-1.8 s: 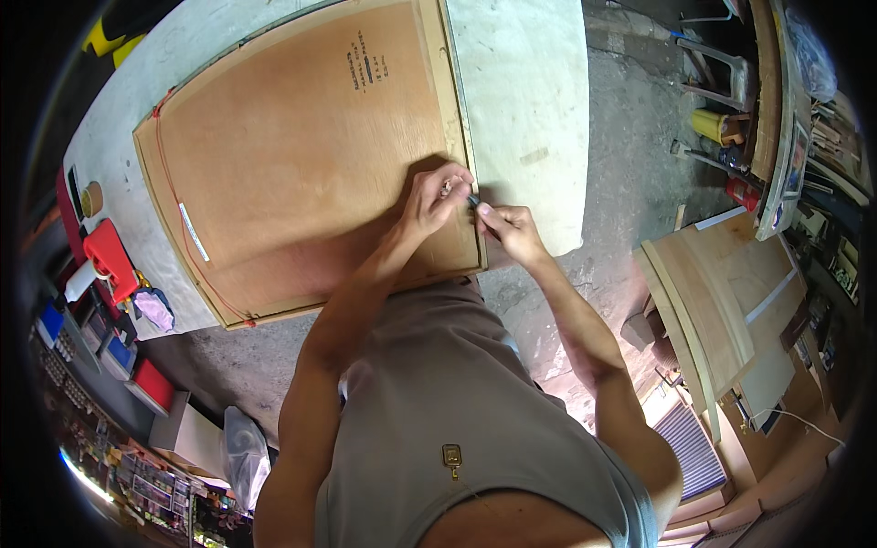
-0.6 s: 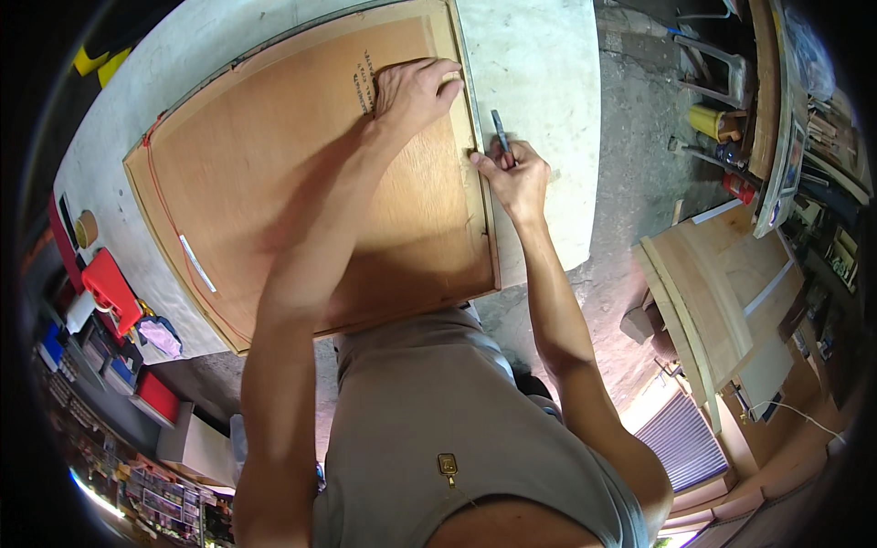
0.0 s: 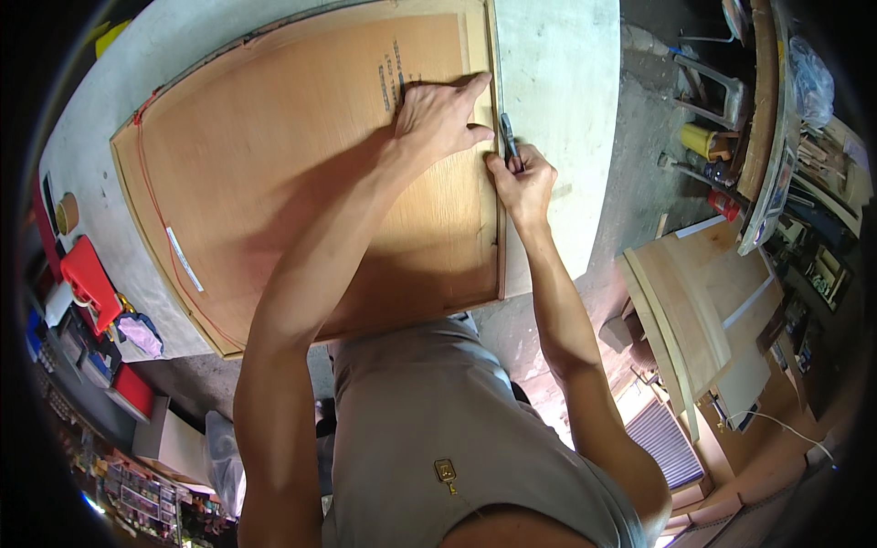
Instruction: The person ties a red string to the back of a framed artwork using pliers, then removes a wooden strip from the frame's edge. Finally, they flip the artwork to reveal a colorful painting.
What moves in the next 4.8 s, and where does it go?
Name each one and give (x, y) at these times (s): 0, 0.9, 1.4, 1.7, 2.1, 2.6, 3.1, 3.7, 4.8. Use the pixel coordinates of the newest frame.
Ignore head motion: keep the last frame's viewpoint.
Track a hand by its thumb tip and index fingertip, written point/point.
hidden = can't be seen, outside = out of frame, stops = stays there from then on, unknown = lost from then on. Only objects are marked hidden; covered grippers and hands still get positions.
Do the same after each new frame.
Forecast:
pliers with dark red handles: (511, 145) (427, 11) (447, 20) (447, 19) (449, 18) (445, 20) (446, 20) (429, 16) (304, 47)
left hand: (490, 131)/(484, 77) (407, 34)/(404, 16) (411, 32)/(389, 10) (415, 37)/(391, 15) (416, 36)/(391, 16) (416, 37)/(393, 18) (416, 36)/(394, 17) (417, 40)/(392, 23) (261, 45)/(248, 76)
right hand: (495, 157)/(506, 168) (421, 10)/(447, 27) (439, 2)/(452, 27) (437, 1)/(451, 27) (434, 2)/(454, 28) (434, 4)/(451, 31) (436, 5)/(451, 31) (434, 14)/(472, 29) (285, 36)/(310, 56)

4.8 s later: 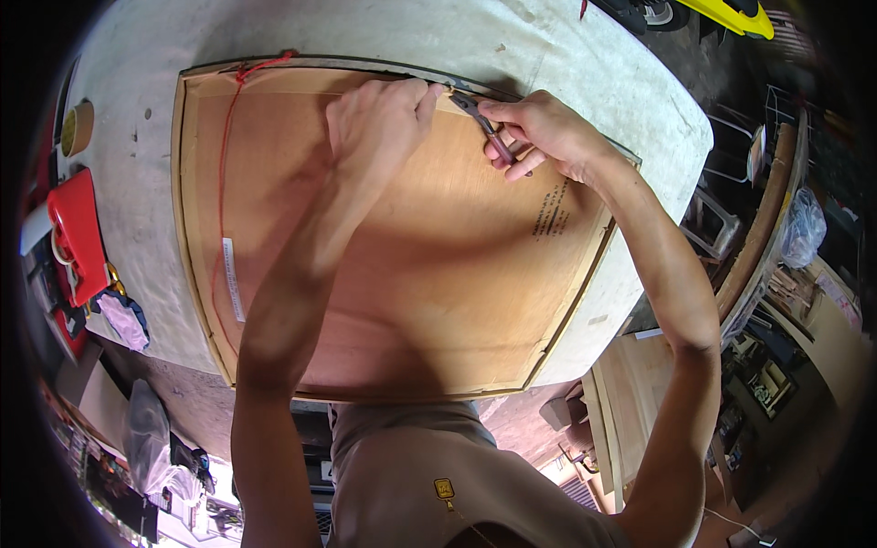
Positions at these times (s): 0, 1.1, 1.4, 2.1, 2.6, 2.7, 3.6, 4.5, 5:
pliers with dark red handles: (485, 125) (319, 81) (319, 95) (318, 117) stops
red string: (221, 233) (221, 233) (273, 122) (217, 234) (241, 241) (239, 242) (251, 235) (259, 239) (225, 241)
bunch of small metal clips: hidden hidden hidden (231, 91) (237, 76) (236, 75) (247, 84) hidden hidden
left hand: (437, 87)/(402, 110) (237, 72)/(237, 70) (277, 144)/(272, 140) (262, 75)/(264, 60) (267, 64)/(263, 56) (268, 64)/(265, 57) (270, 73)/(272, 77) (248, 67)/(258, 71) (218, 67)/(222, 71)
right hand: (479, 103)/(485, 137) (308, 81)/(342, 106) (305, 107)/(330, 88) (272, 64)/(260, 54) (278, 50)/(259, 25) (276, 49)/(257, 30) (289, 63)/(298, 19) (266, 67)/(260, 56) (256, 68)/(255, 60)

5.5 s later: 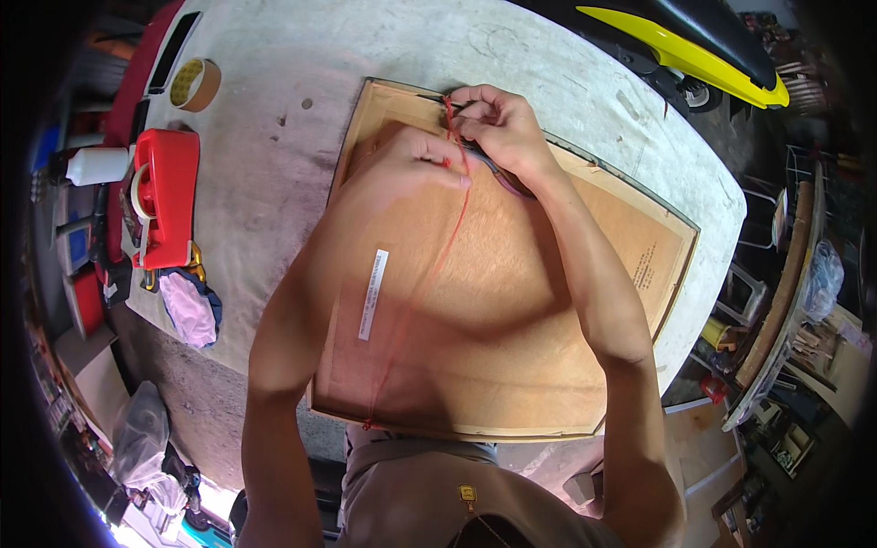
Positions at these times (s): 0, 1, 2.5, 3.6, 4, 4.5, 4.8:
red string: (441, 258) (378, 230) (395, 234) (399, 236) (360, 235) (367, 217) (369, 238)
left hand: (462, 174)/(466, 166) (432, 99)/(427, 102) (435, 113)/(426, 119) (445, 110)/(431, 117) (442, 119)/(434, 121) (412, 109)/(388, 118) (448, 160)/(442, 145)
right hand: (455, 122)/(447, 98) (445, 120)/(451, 118) (446, 118)/(449, 127) (462, 107)/(448, 126) (426, 174)/(406, 191) (436, 114)/(441, 106) (453, 114)/(446, 114)

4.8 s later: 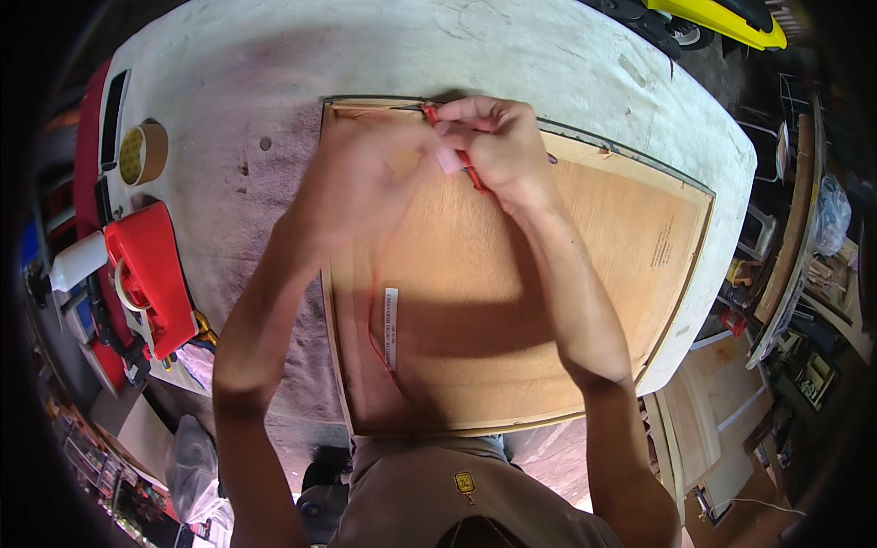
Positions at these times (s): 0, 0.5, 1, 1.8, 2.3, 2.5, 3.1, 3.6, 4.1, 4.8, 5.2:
red string: (375, 281) (429, 264) (421, 267) (365, 266) (366, 266) (369, 270) (368, 276) (358, 265) (389, 256) (390, 252) (379, 252)
left hand: (443, 179)/(433, 159) (432, 114)/(419, 109) (432, 122)/(422, 115) (414, 113)/(413, 107) (417, 118)/(414, 112) (418, 118)/(417, 109) (414, 111)/(407, 111) (415, 119)/(411, 114) (425, 108)/(419, 98) (422, 108)/(414, 101) (372, 75)/(370, 88)
right hand: (439, 120)/(431, 119) (446, 104)/(448, 103) (445, 108)/(446, 104) (440, 112)/(436, 103) (440, 116)/(435, 110) (448, 111)/(444, 104) (442, 115)/(439, 111) (441, 116)/(437, 111) (441, 99)/(439, 97) (440, 98)/(436, 97) (436, 99)/(430, 97)

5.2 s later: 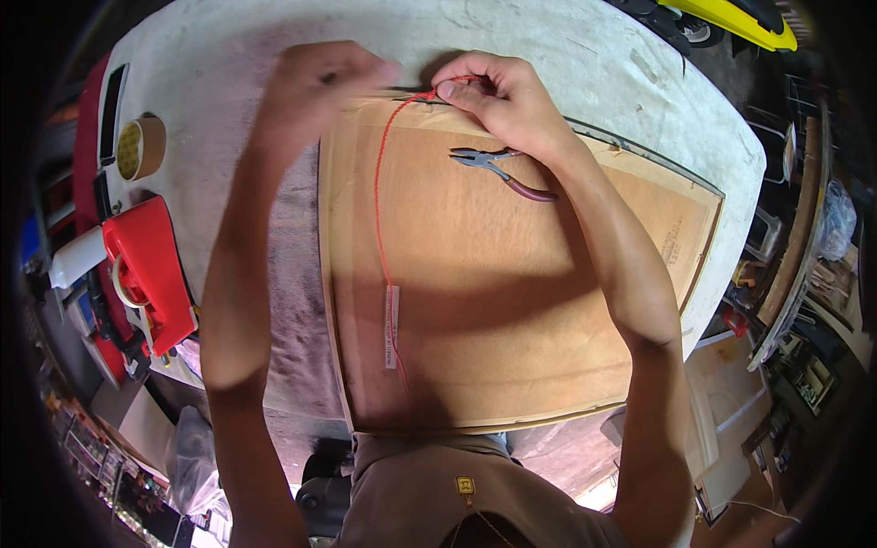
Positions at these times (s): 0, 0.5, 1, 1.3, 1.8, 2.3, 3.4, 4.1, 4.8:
red string: (381, 249) (394, 249) (396, 248) (392, 252) (418, 245) (415, 248) (403, 256) (400, 258) (408, 262)
bunch of small metal clips: hidden (249, 90) (228, 110) (253, 101) stops
left hand: (375, 65)/(373, 78) (261, 94)/(281, 74) (262, 95)/(261, 79) (421, 106)/(426, 83) (426, 98)/(416, 92) (421, 100)/(414, 95) (418, 95)/(410, 86) (417, 88)/(403, 87) (412, 102)/(409, 100)
right hand: (442, 91)/(436, 89) (451, 89)/(447, 86) (453, 90)/(448, 86) (445, 91)/(442, 87) (439, 91)/(435, 84) (445, 97)/(434, 91) (431, 88)/(425, 77) (428, 91)/(419, 81) (426, 97)/(418, 93)

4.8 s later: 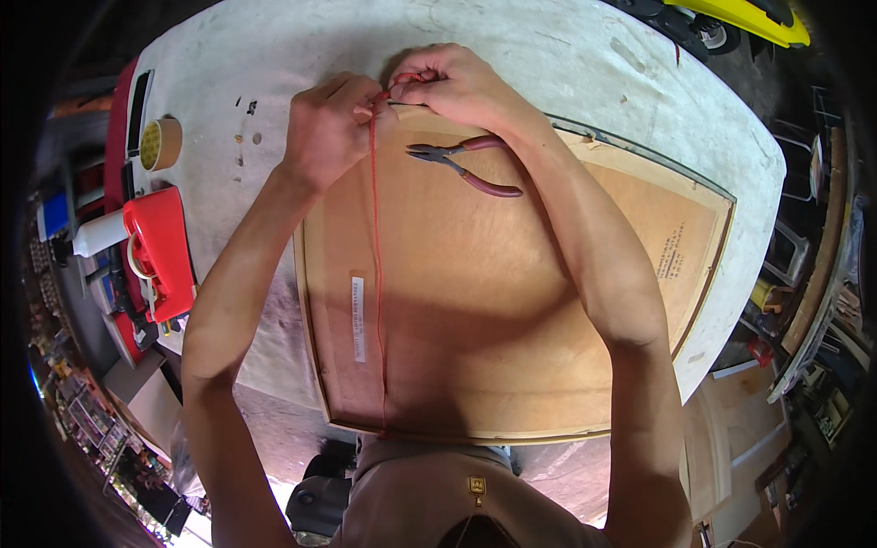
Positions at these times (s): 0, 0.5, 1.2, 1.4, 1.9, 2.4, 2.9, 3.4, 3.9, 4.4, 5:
red string: (377, 251) (370, 249) (345, 255) (346, 256) (353, 261) (346, 258) (351, 257) (352, 257) (354, 256) (356, 258) (347, 263)
left hand: (380, 99)/(376, 97) (384, 86)/(374, 84) (365, 95)/(366, 92) (374, 104)/(375, 100) (378, 95)/(371, 92) (378, 99)/(377, 98) (384, 99)/(378, 102) (384, 98)/(380, 99) (387, 100)/(388, 99) (388, 103)/(378, 115) (346, 146)/(338, 160)
right hand: (398, 94)/(394, 91) (398, 86)/(389, 79) (394, 94)/(389, 86) (398, 94)/(391, 86) (396, 98)/(390, 87) (408, 90)/(400, 80) (401, 104)/(394, 97) (404, 91)/(391, 84) (405, 95)/(397, 88) (416, 97)/(409, 80) (409, 109)/(405, 80)

